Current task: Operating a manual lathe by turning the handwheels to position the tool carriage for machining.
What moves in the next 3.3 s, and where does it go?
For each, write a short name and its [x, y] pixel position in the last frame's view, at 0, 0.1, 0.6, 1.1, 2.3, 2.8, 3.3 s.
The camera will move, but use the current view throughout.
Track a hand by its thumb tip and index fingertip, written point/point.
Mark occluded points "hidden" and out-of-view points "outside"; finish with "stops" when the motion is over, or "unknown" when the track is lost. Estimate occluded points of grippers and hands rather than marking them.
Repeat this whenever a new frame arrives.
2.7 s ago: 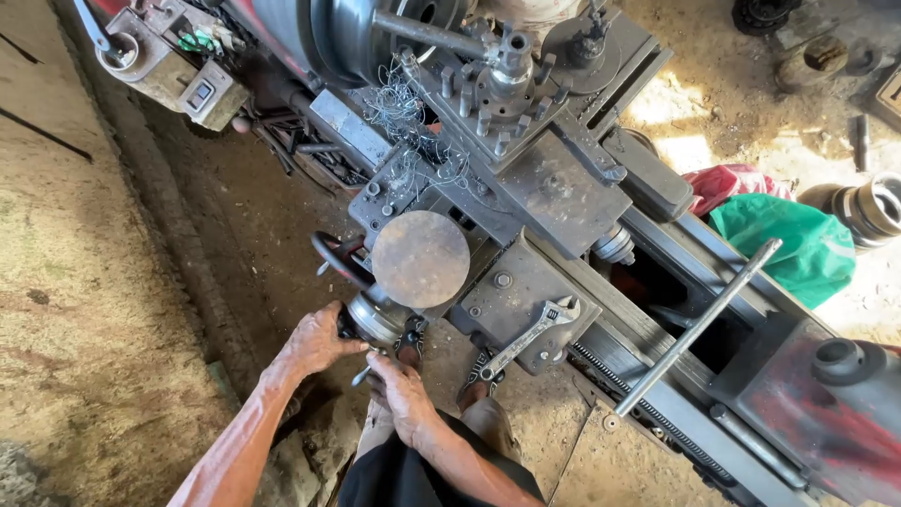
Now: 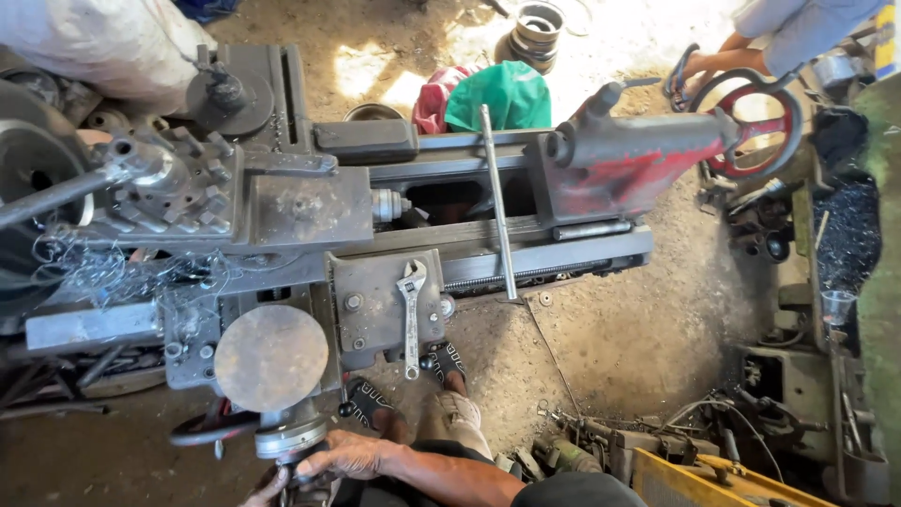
left hand: [288, 468]/[304, 469] [288, 462]/[307, 462] [297, 467]/[296, 475] [295, 468]/outside [301, 475]/[287, 494] [305, 468]/[292, 489] [310, 470]/[293, 477]
right hand: [303, 470]/[284, 464] [305, 470]/[284, 461] [460, 397]/[461, 389] [555, 412]/[553, 404] unknown

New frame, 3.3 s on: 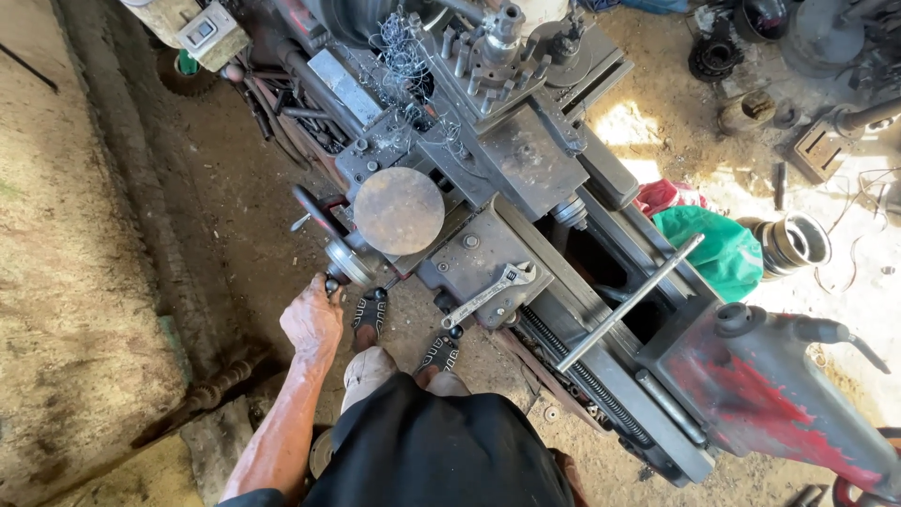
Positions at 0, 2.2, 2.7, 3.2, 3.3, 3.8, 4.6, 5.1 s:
left hand: [336, 294]/[324, 285] [347, 308]/[318, 278] [343, 303]/[324, 280] [343, 296]/[331, 278] [344, 295]/[332, 276] [311, 284]/[312, 282] [326, 309]/[332, 297] [350, 316]/[330, 328]

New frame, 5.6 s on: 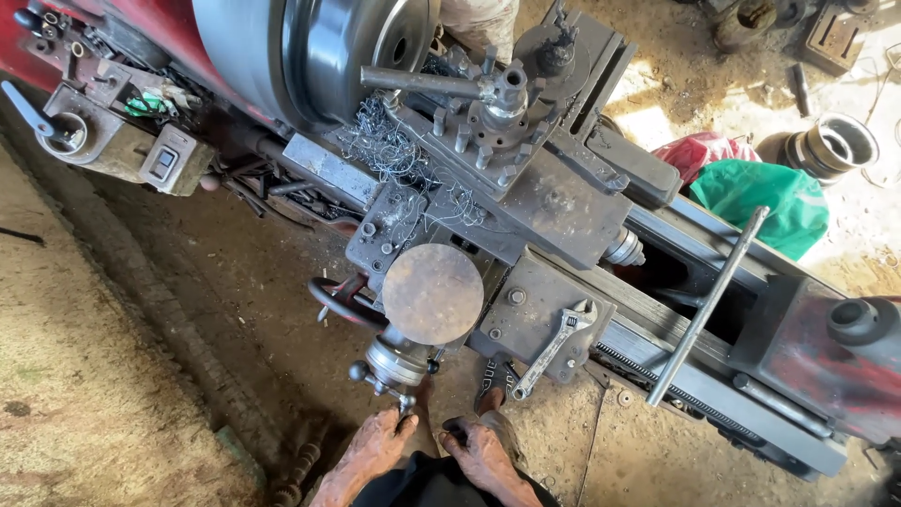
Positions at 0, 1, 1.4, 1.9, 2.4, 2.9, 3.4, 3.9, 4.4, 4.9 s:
left hand: [413, 417]/[395, 435] [350, 390]/[338, 385] [341, 318]/[332, 290] [329, 291]/[328, 293] [329, 290]/[330, 291] [332, 289]/[333, 289] [335, 284]/[335, 295] [326, 269]/[332, 284] [364, 383]/[375, 367] [379, 386]/[391, 371]
right hand: [442, 435]/[443, 430] [380, 412]/[373, 417] [357, 364]/[354, 372] [355, 360]/[354, 378] [353, 371]/[361, 380] [356, 381]/[368, 390] [361, 389]/[371, 392] [374, 393]/[379, 395] [383, 396]/[371, 393] [393, 402]/[373, 398]

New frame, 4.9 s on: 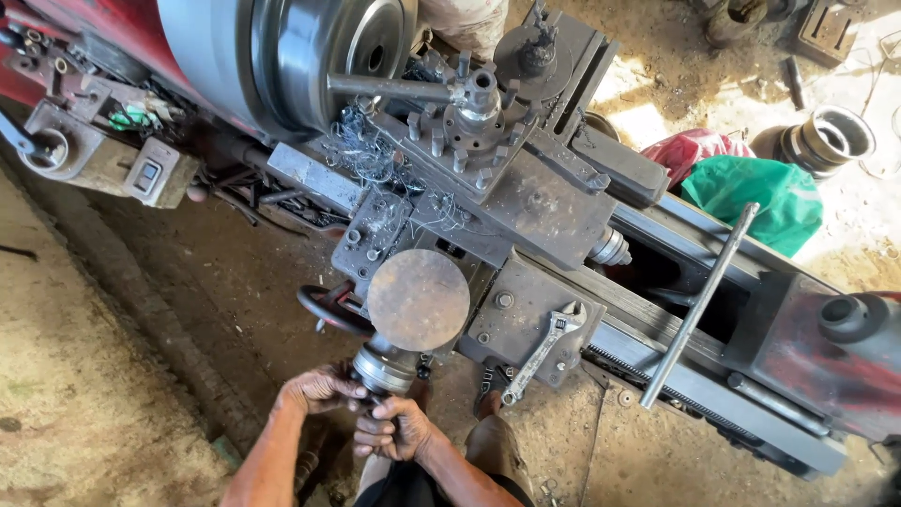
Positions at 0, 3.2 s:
left hand: [366, 395]/[379, 379] [389, 404]/[354, 381]
right hand: [377, 412]/[357, 408] [636, 498]/[625, 477]

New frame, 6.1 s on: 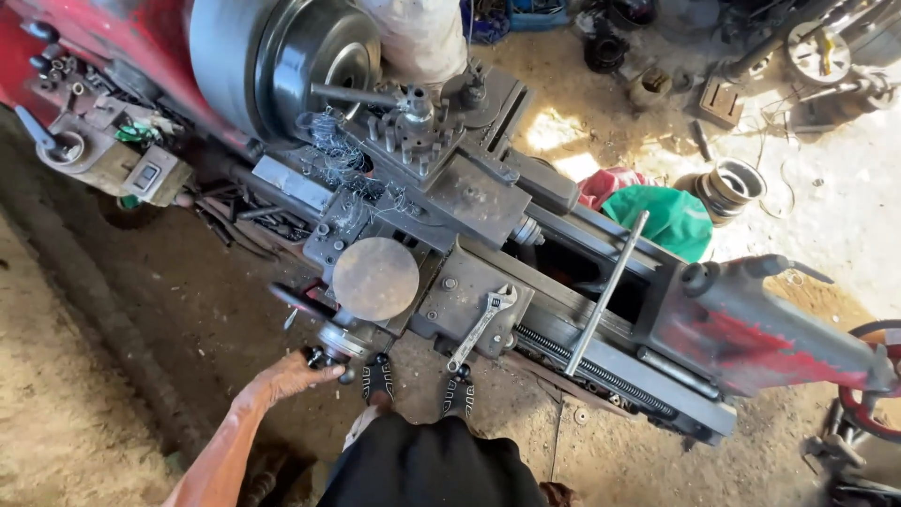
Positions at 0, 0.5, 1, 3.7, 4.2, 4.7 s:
left hand: [331, 370]/[315, 371] [353, 371]/[292, 348] [357, 369]/[295, 353] unknown

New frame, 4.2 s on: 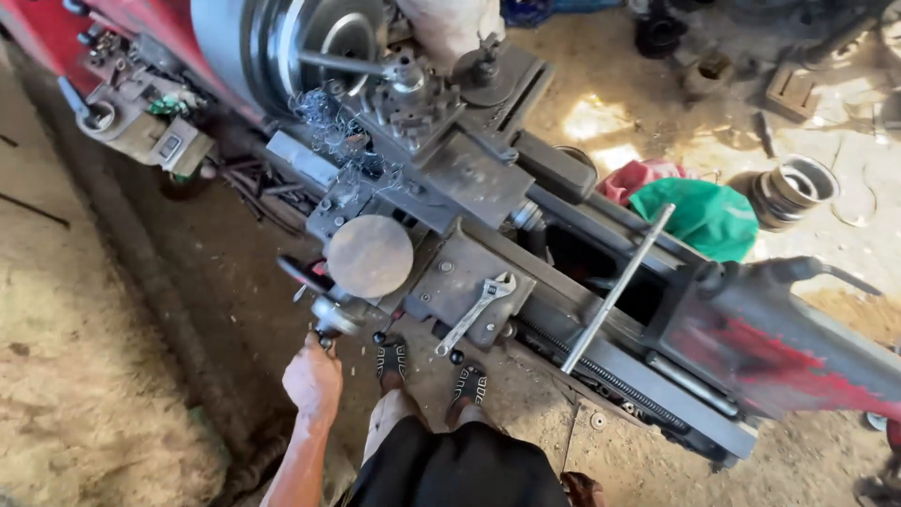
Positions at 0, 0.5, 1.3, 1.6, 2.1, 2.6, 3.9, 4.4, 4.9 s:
left hand: [333, 354]/[317, 344] [343, 361]/[308, 334] [345, 361]/[305, 334] [344, 362]/[304, 335] [346, 355]/[306, 331] [334, 350]/[331, 347] [346, 359]/[338, 370] [352, 366]/[338, 371] [300, 352]/[294, 358]
right hand: [572, 471]/[564, 471] [554, 456]/[551, 460] [537, 437]/[537, 440] [499, 413]/[501, 411] [439, 405]/[441, 402] [378, 387]/[381, 380] [369, 385]/[371, 381] [362, 377]/[365, 376] [336, 354]/[340, 354]

